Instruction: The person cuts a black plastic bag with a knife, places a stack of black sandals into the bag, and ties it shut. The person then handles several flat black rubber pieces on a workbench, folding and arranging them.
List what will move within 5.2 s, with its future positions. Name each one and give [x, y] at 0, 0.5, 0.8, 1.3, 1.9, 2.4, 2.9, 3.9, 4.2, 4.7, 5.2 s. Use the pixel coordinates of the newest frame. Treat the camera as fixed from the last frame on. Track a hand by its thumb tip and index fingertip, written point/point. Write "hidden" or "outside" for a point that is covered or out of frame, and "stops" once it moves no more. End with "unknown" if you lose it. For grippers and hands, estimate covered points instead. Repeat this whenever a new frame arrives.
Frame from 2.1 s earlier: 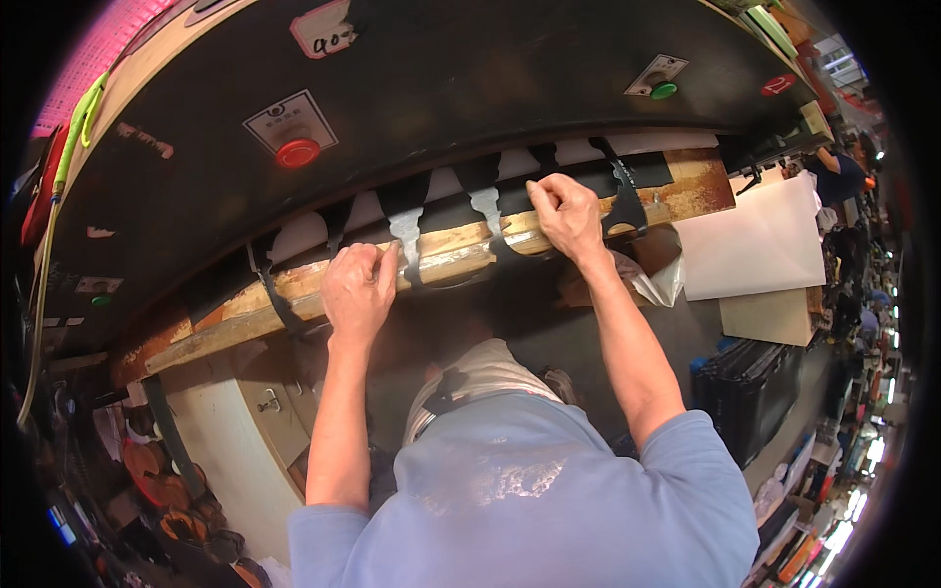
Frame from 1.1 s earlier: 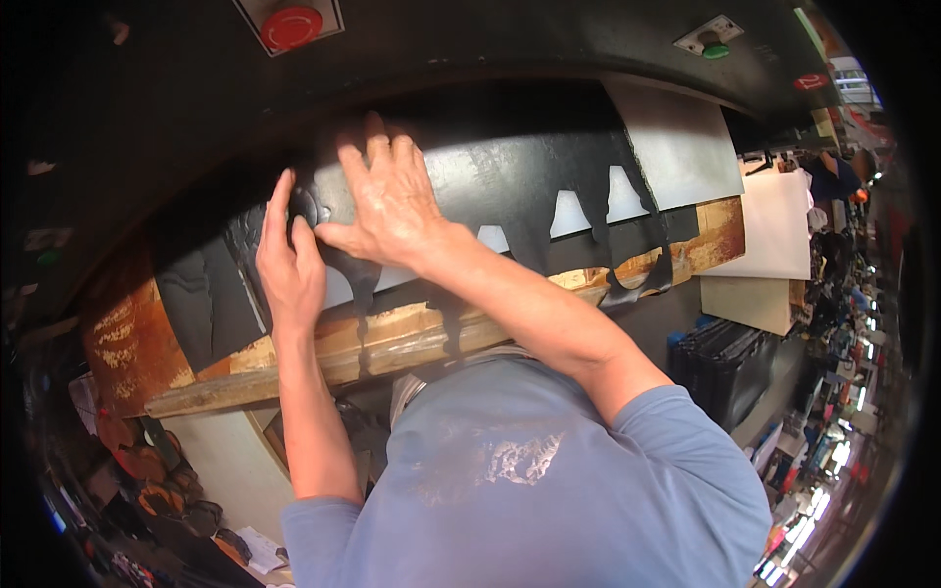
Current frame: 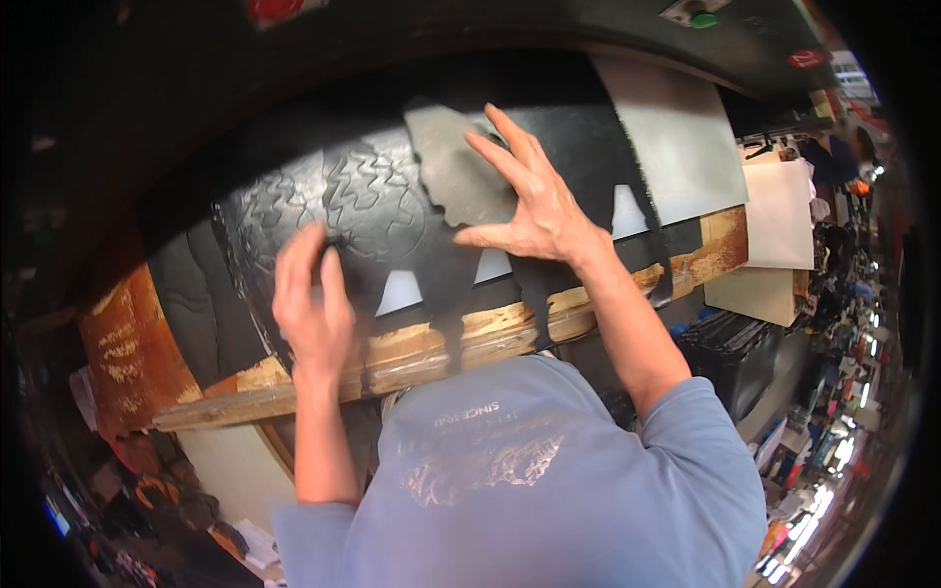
sole-shaped metal cutting die: [460, 166] [465, 169] [465, 169] [465, 169] [465, 169] [465, 169] [484, 201] [504, 201] [498, 198] hidden hidden
left hand: [327, 257]/[319, 228] [434, 320]/[431, 323] [421, 306]/[414, 307] [413, 294]/[405, 303] [408, 288]/[398, 297] [402, 335]/[394, 323] [390, 272]/[384, 233] [422, 351]/[423, 339] [444, 352]/[447, 353] [442, 337]/[438, 338] [476, 333]/[465, 330]
right hand: [467, 232]/[474, 136] [667, 111]/[665, 111] [684, 172]/[677, 172] [617, 216]/[620, 221] [583, 220]/[586, 225] [448, 291]/[470, 222] [487, 272]/[501, 192] [504, 247]/[541, 179] [504, 239]/[539, 172] [645, 230]/[642, 228] [572, 274]/[579, 277]

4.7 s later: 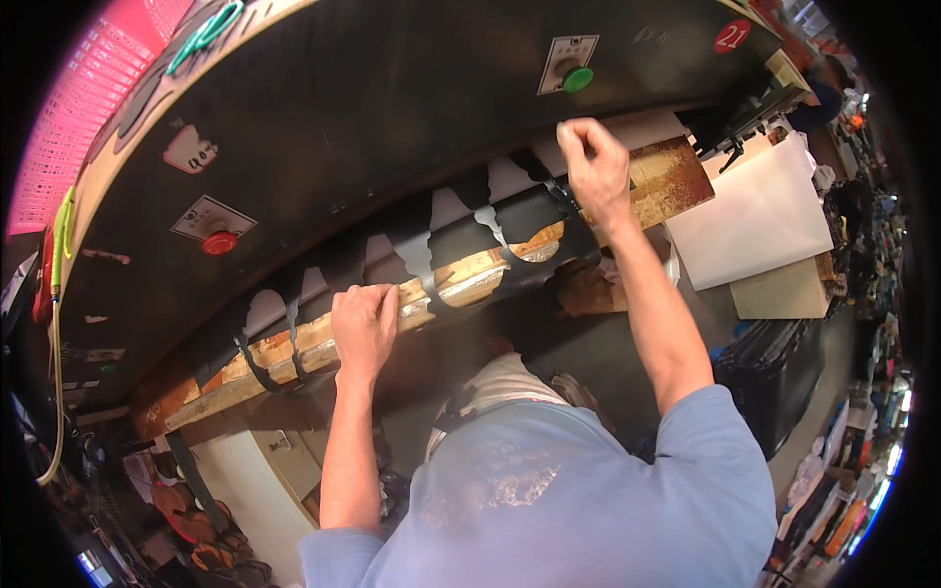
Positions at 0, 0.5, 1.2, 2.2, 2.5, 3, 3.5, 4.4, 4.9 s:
sole-shaped metal cutting die: hidden hidden [432, 227] [566, 238] [553, 232] stops
stack of black rubber sole cutouts: hidden hidden hidden hidden hidden [318, 355] [318, 372] [380, 333] [376, 341]
left hand: [394, 292]/[391, 294] [427, 284]/[419, 285] [459, 373]/[450, 375] [315, 355]/[286, 340] [294, 343]/[269, 336] [277, 312]/[277, 306] [271, 322]/[274, 317] [327, 308]/[324, 303] [332, 309]/[324, 292]
right hand: [560, 132]/[561, 136] [520, 214]/[532, 219] [440, 260]/[455, 196] [570, 264]/[591, 225] [401, 288]/[395, 261] [302, 320]/[295, 285] [312, 341]/[302, 328] [358, 294]/[358, 280] [365, 315]/[372, 303]

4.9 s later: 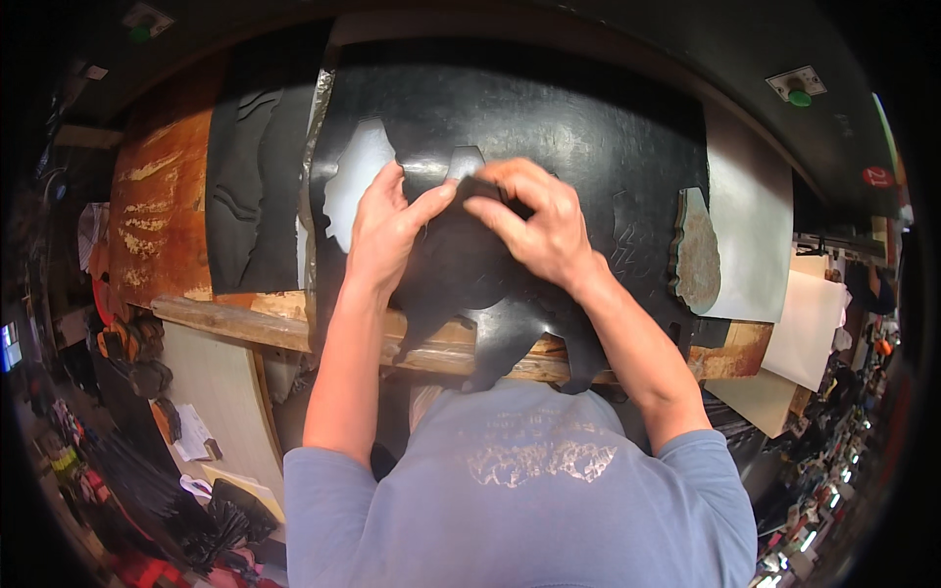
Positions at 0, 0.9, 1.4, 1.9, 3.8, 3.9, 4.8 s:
sole-shaped metal cutting die: [695, 253] [695, 253] [695, 253] [695, 253] [695, 253] [697, 229] [727, 277]
stack of black rubber sole cutouts: [463, 243] [558, 239] [582, 300] [625, 253] [614, 278] [611, 277] [561, 247]
left hand: [437, 181]/[424, 152] [532, 203]/[517, 179] [465, 197]/[451, 178] [584, 208]/[577, 213] [624, 294]/[626, 291] [622, 290]/[622, 287] [556, 241]/[557, 219]
right hand: [475, 211]/[493, 202] [550, 198]/[563, 170] [581, 297]/[596, 279] [623, 222]/[637, 198] [690, 259]/[722, 223] [678, 256]/[715, 217] [609, 293]/[632, 232]

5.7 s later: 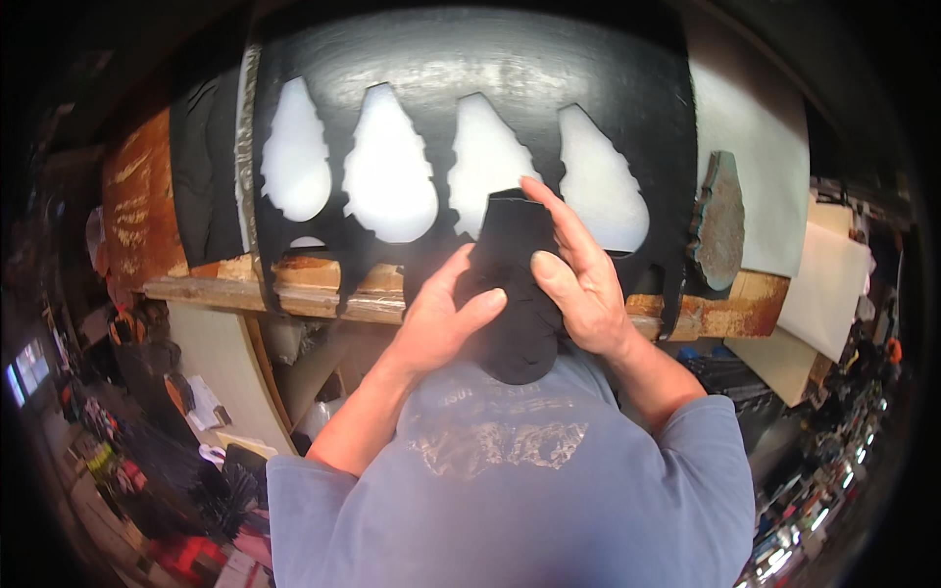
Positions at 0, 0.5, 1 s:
stack of black rubber sole cutouts: [515, 287] [306, 281] [227, 345]
left hand: [504, 290]/[508, 245] [282, 295]/[273, 280] [217, 348]/[219, 353]
right hand: [531, 259]/[528, 183] [570, 154]/[556, 134] [601, 155]/[605, 131]

